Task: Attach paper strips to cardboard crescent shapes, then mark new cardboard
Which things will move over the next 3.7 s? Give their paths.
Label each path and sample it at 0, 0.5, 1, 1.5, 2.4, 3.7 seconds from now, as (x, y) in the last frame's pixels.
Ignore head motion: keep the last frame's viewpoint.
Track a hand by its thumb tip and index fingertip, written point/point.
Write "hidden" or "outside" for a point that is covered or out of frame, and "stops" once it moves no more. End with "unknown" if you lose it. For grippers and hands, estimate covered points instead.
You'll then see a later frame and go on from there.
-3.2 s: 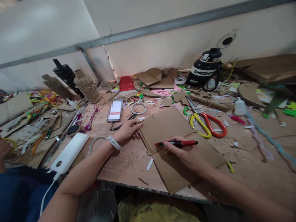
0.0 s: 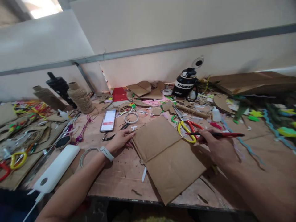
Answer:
red and black pen: (216, 134) (164, 144) (158, 147) (155, 146) (155, 142) (154, 139)
right hand: (198, 128)/(199, 136) (155, 145)/(150, 141) (147, 148)/(148, 153) (145, 148)/(148, 154) (145, 143)/(143, 143) (143, 140)/(145, 143)

